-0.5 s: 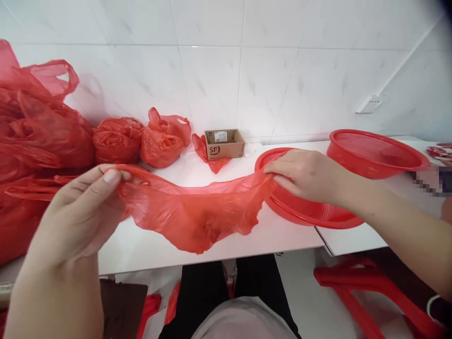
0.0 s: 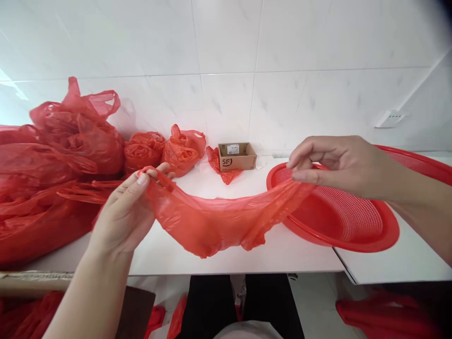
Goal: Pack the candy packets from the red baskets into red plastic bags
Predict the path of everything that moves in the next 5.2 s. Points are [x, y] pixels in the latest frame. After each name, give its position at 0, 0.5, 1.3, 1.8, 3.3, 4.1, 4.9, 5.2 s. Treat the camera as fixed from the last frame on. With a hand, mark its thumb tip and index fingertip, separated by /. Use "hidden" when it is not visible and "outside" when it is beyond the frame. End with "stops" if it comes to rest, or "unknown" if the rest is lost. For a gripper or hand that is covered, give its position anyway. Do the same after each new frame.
red plastic bag: [219, 222] [222, 239] [222, 228] [220, 236] [228, 214] [227, 217] [127, 231] [109, 234]
left hand: [153, 173]/[155, 175] [251, 205]/[252, 197] [231, 210]/[242, 215] [214, 203]/[220, 204] [216, 205]/[211, 202] [193, 193]/[193, 192] [122, 197]/[116, 202] [141, 191]/[138, 189]
right hand: [288, 176]/[284, 175] [225, 182]/[218, 183] [237, 188]/[225, 183] [236, 197]/[240, 208] [246, 202]/[243, 203] [247, 199]/[259, 207] [250, 200]/[250, 201] [249, 200]/[250, 202]

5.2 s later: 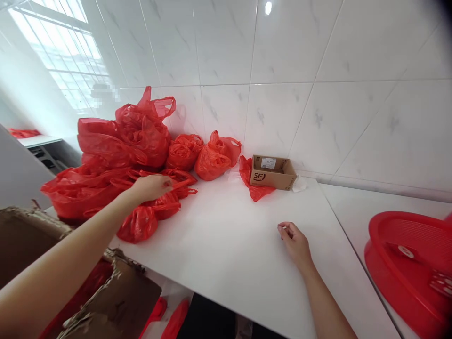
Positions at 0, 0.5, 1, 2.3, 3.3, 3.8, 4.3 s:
red plastic bag: [140, 221] [165, 228] stops
red plastic bag: hidden hidden hidden [265, 247] [281, 253] [294, 275] [320, 319]
red bag stuffed with bags: [216, 157] [222, 152] [228, 163] stops
red, gold and green candy packets: hidden hidden [438, 303] [438, 303] [438, 303] [438, 303] [399, 286]
left hand: [173, 187]/[171, 185] [222, 169]/[219, 163] [220, 164]/[222, 155] [251, 247]/[240, 264] [259, 289]/[257, 290] unknown
right hand: [279, 228]/[279, 229] [280, 226]/[277, 228] [281, 226]/[278, 228] [321, 242]/[310, 238] [277, 266]/[268, 256] [435, 269]/[408, 248] [407, 229]/[406, 225]

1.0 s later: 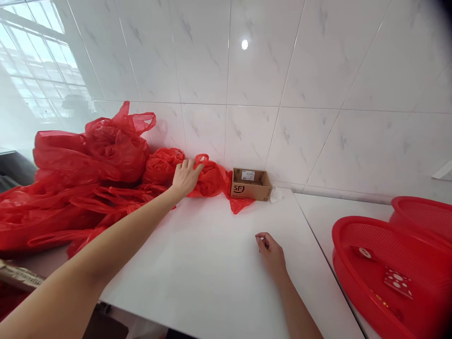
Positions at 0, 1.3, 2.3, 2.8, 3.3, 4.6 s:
red plastic bag: hidden [239, 263] [252, 267] [258, 289] [270, 331] [239, 284]
red, gold and green candy packets: [381, 301] [381, 301] [381, 301] [381, 301] [358, 287] [262, 283]
left hand: [198, 179]/[201, 170] [226, 265]/[215, 285] [229, 311]/[228, 312] unknown
right hand: [258, 238]/[256, 241] [289, 252]/[281, 248] [250, 283]/[242, 272] [372, 267]/[355, 250] [358, 232]/[357, 229] [261, 301]/[251, 291]

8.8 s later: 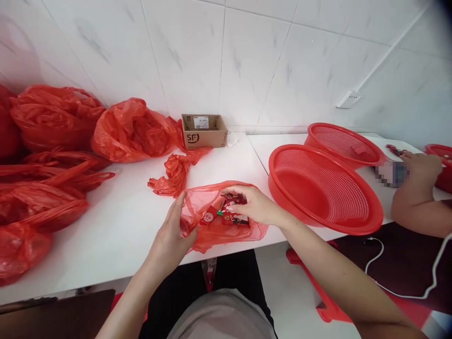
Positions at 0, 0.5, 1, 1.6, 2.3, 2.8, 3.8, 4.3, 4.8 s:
red plastic bag: [220, 218] [219, 218] [222, 218] [223, 215] [216, 218] [205, 220] [219, 235] [194, 221] [181, 226]
red, gold and green candy packets: [233, 217] [233, 217] [232, 204] [228, 202] [228, 202] [228, 222] [216, 259] hidden hidden
red patterned and brown candy packets: [227, 204] [217, 220] [221, 222] [221, 222] [221, 222] hidden hidden hidden hidden
left hand: [194, 223]/[184, 191] [191, 225]/[180, 193] [195, 226]/[188, 195] [196, 225]/[190, 199] [178, 246]/[172, 241] [97, 170]/[110, 172] [99, 167]/[123, 164] [222, 175]/[221, 178] [196, 195]/[200, 206]
right hand: [229, 208]/[219, 195] [221, 208]/[209, 196] [236, 210]/[228, 197] [292, 227]/[280, 207] [262, 213]/[265, 193] [272, 160]/[272, 166] [275, 146]/[267, 149] [191, 159]/[177, 146] [198, 183]/[189, 179]

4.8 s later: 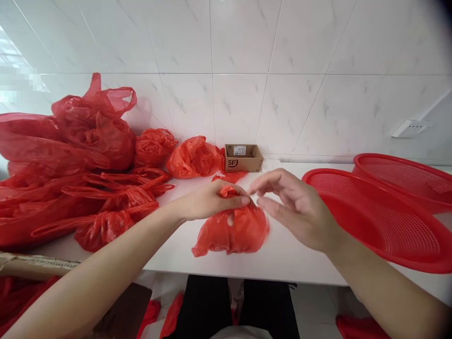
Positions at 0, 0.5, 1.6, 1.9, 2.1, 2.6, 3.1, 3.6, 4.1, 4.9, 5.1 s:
red plastic bag: [233, 229] [237, 230] [245, 224] [245, 221] [246, 226] [244, 223] [246, 224] [246, 225] [240, 230] [239, 234] [199, 211]
left hand: [252, 203]/[252, 213] [228, 203]/[244, 199] [234, 208]/[230, 205] [234, 205]/[230, 202] [232, 209]/[232, 207] [230, 207]/[233, 211] [230, 207]/[233, 208] [225, 212]/[232, 208] [211, 224]/[214, 234] [239, 220]/[242, 215] [190, 209]/[198, 203]
right hand: [260, 194]/[253, 191] [248, 197]/[244, 208] [253, 203]/[255, 208] [253, 202]/[255, 205] [255, 205]/[258, 210] [265, 208]/[266, 212] [260, 208]/[260, 209] [257, 208]/[258, 211] [264, 208]/[265, 216] [264, 208]/[264, 206] [262, 207]/[262, 207]

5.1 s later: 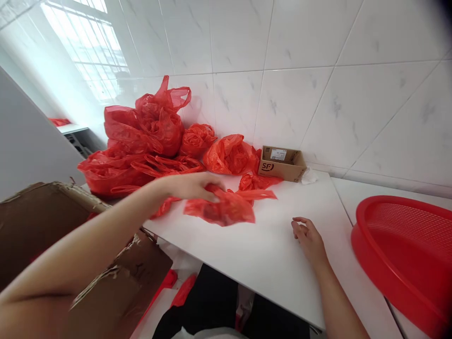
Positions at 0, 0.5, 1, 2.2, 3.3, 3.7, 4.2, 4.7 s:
red plastic bag: [222, 207] [144, 207] [161, 195] [166, 201] stops
red plastic bag: [249, 183] [249, 183] [249, 183] [266, 213] [296, 210] [286, 222] [295, 250] [278, 231]
twisted red plastic bag: hidden hidden hidden hidden [236, 192] [225, 194] stops
left hand: [215, 203]/[224, 199] [156, 191]/[155, 189] [158, 184]/[165, 185] [260, 219]/[265, 216] [231, 171]/[227, 170] [251, 207]/[253, 200] [248, 233]/[257, 231] [246, 227]/[249, 223]
right hand: [292, 221]/[292, 222] [290, 225]/[291, 225] [290, 225]/[290, 226] [290, 221]/[289, 219] [335, 221]/[331, 224] [323, 219]/[324, 222] [332, 249]/[327, 244] [381, 240]/[386, 233]

